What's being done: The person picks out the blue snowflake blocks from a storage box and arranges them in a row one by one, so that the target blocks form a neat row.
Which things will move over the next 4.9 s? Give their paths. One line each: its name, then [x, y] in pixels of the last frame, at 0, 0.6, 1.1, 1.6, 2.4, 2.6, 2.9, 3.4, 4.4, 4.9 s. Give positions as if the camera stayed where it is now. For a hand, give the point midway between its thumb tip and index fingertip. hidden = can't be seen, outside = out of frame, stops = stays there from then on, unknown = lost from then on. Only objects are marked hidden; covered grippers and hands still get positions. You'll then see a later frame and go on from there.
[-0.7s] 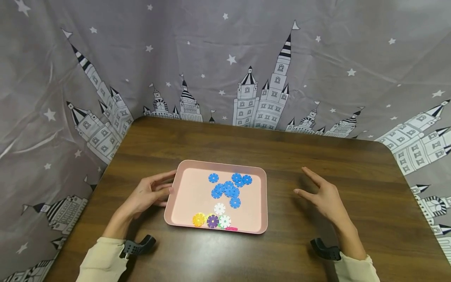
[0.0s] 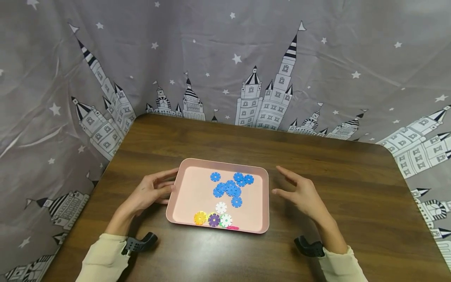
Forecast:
blue snowflake block: [232, 189] [232, 189] [232, 189] [232, 189] [232, 191] [232, 190] [235, 188] [257, 185] [286, 190] [285, 191]
right hand: [266, 178] [244, 183] [228, 188] [220, 191] [218, 189] [218, 188] [223, 187] [246, 184] [275, 186] [274, 187]

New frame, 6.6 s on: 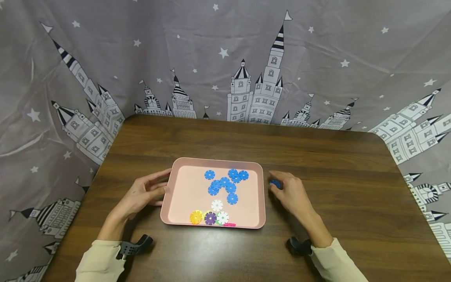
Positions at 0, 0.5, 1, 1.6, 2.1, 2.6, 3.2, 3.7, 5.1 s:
blue snowflake block: [216, 186] [216, 186] [216, 186] [216, 186] [216, 185] [216, 185] [216, 185] [232, 183] [288, 185]
right hand: [262, 178] [244, 177] [222, 183] [208, 184] [206, 184] [205, 184] [205, 183] [220, 182] [279, 182]

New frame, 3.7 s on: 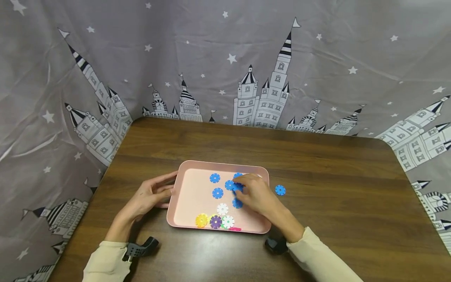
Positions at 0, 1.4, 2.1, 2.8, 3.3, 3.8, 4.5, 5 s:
blue snowflake block: [238, 186] [294, 189] [292, 191] stops
right hand: [226, 185] [285, 187] [283, 189] [282, 188] [263, 180] [232, 185] [212, 191] [208, 192]

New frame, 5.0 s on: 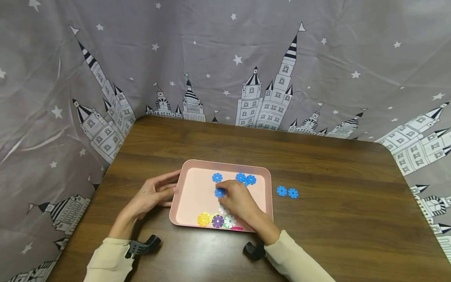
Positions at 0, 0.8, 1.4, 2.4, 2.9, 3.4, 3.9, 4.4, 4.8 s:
blue snowflake block: [220, 193] [220, 193] [240, 186] [299, 186] [309, 194] stops
right hand: [210, 191] [209, 191] [228, 183] [288, 184] [299, 190] [296, 191] [296, 191] [290, 185] [267, 177]

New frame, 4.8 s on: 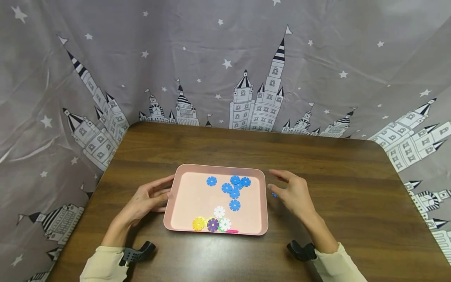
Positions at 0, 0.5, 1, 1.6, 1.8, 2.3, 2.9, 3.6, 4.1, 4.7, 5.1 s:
blue snowflake block: [235, 193] [235, 193] [235, 193] [233, 193] [233, 193] [233, 193] [251, 188] [295, 188] [315, 196] stops
right hand: [261, 178] [236, 180] [226, 188] [221, 192] [219, 192] [221, 191] [239, 186] [284, 185] [305, 192] stops

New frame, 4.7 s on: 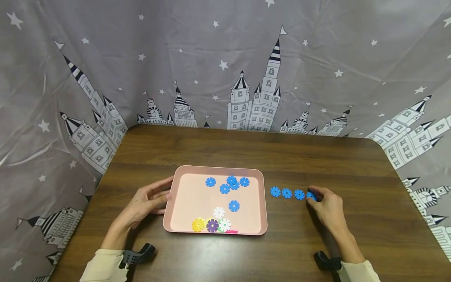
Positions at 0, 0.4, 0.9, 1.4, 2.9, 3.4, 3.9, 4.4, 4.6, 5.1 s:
right hand: [300, 193] [300, 192] [289, 187] [256, 181] [224, 181] [223, 182] [222, 177] [219, 180] stops

